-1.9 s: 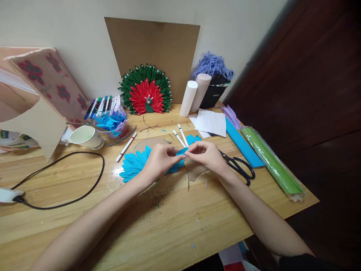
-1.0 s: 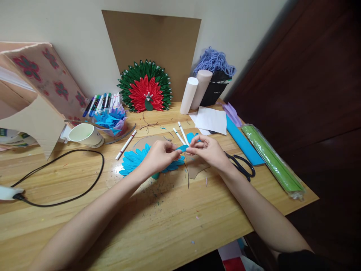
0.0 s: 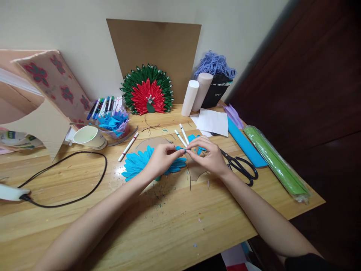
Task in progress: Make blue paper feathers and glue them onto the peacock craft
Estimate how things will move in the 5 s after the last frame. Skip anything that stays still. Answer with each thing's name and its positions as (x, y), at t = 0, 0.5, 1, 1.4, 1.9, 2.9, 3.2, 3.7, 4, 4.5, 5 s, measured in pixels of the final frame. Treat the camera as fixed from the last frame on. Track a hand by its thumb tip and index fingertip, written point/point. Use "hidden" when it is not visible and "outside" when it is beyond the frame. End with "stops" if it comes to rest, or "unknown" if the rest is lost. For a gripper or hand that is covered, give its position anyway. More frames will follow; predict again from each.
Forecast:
left hand: (185, 150)/(183, 157) (184, 151)/(186, 159) (179, 149)/(182, 155) (185, 148)/(182, 158) (176, 139)/(178, 148) (183, 144)/(184, 150) (181, 141)/(181, 151) (184, 149)/(183, 157) (185, 151)/(186, 155) (185, 151)/(185, 155) (184, 152)/(183, 157)
right hand: (189, 151)/(187, 151) (189, 153)/(185, 152) (190, 158)/(182, 154) (187, 158)/(179, 157) (190, 153)/(186, 152) (185, 151)/(188, 154) (185, 150)/(187, 153) (190, 154)/(183, 152) (189, 156)/(183, 155) (186, 152)/(187, 153) (185, 153)/(187, 154)

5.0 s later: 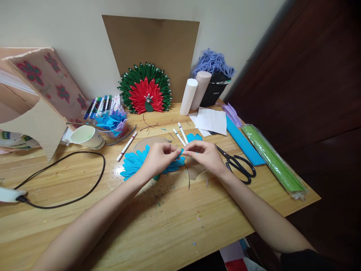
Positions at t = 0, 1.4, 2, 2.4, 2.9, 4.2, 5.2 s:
right hand: (183, 152)/(185, 153) (185, 153)/(185, 154) (186, 151)/(187, 152) (186, 149)/(187, 151) (186, 150)/(185, 149) (190, 157)/(184, 157) (185, 153)/(187, 151)

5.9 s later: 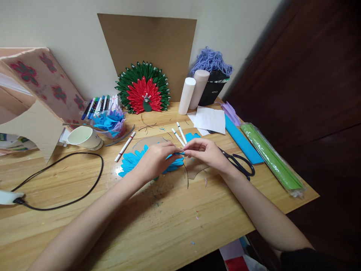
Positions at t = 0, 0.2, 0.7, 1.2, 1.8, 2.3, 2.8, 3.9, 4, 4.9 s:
blue paper feather: (180, 153) (180, 149) (176, 147) (177, 151) (176, 150) (177, 151) (176, 150) (177, 145) stops
left hand: (182, 157)/(184, 154) (183, 154)/(182, 145) (181, 151)/(179, 141) (179, 155)/(180, 142) (176, 154)/(179, 143) (176, 153)/(178, 148) (176, 144)/(175, 154) (175, 141)/(174, 146) stops
right hand: (184, 153)/(185, 150) (184, 151)/(185, 149) (182, 150)/(182, 146) (178, 155)/(179, 156) (180, 155)/(178, 155) (181, 152)/(180, 154) (181, 149)/(181, 153) (183, 151)/(183, 149) (183, 151)/(183, 148) (185, 147)/(187, 145)

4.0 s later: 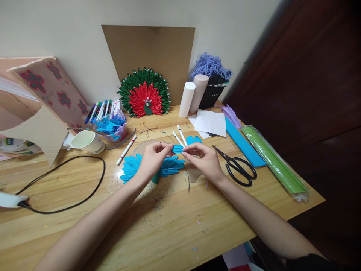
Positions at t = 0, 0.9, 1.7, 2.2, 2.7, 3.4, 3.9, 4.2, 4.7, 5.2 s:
left hand: (176, 145)/(174, 150) (176, 146)/(176, 151) (176, 148)/(177, 151) (176, 146)/(174, 141) (179, 151)/(180, 149) (177, 153)/(180, 152) (177, 156)/(179, 154) (175, 155)/(177, 154) (171, 150)/(171, 147) (175, 155)/(178, 154)
right hand: (183, 154)/(184, 151) (185, 150)/(187, 148) (190, 149)/(188, 149) (187, 149)/(187, 149) (186, 150)/(187, 150) (186, 152)/(186, 151) (185, 153)/(185, 153) (185, 153)/(185, 153) (187, 150)/(188, 149) (184, 153)/(185, 153)

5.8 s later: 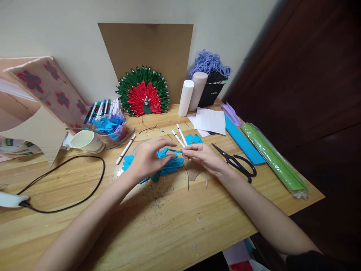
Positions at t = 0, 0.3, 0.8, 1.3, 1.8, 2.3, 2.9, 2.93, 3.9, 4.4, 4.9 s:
blue paper feather: (176, 151) (176, 149) (175, 150) (176, 151) (173, 149) (173, 150) (166, 159) (163, 161) outside outside outside
white hot glue gun: (8, 200) (8, 200) (8, 200) (8, 200) (8, 200) (8, 200) (8, 200) (8, 200) outside outside outside
left hand: (173, 154)/(177, 147) (172, 148)/(173, 148) (172, 149)/(173, 148) (174, 150)/(175, 152) (169, 143)/(172, 147) (168, 148)/(168, 154) (159, 161)/(162, 150) (157, 164)/(160, 154) outside outside outside
right hand: (183, 152)/(181, 151) (183, 150)/(180, 148) (184, 153)/(181, 152) (183, 155)/(177, 151) (185, 153)/(181, 151) (184, 154)/(181, 153) (172, 159)/(171, 159) (168, 161)/(168, 162) outside/(8, 199) outside outside/(9, 241)

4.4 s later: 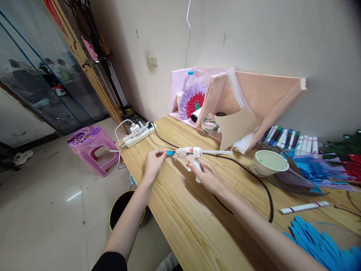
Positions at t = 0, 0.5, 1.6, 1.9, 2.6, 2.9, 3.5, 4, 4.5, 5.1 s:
blue paper feather: (170, 153) (171, 154) (171, 154) (170, 152) (223, 168) outside hidden outside outside hidden
white hot glue gun: (190, 154) (190, 157) (189, 154) (196, 150) (201, 143) stops
left hand: (167, 153)/(168, 153) (168, 154)/(169, 154) (168, 154)/(169, 154) (167, 152)/(167, 153) (218, 166)/(217, 167) (360, 199)/(340, 200) outside outside outside unknown
right hand: (191, 163)/(192, 171) (191, 165)/(190, 172) (190, 163)/(192, 172) (195, 159)/(194, 166) (226, 167)/(221, 159) outside unknown

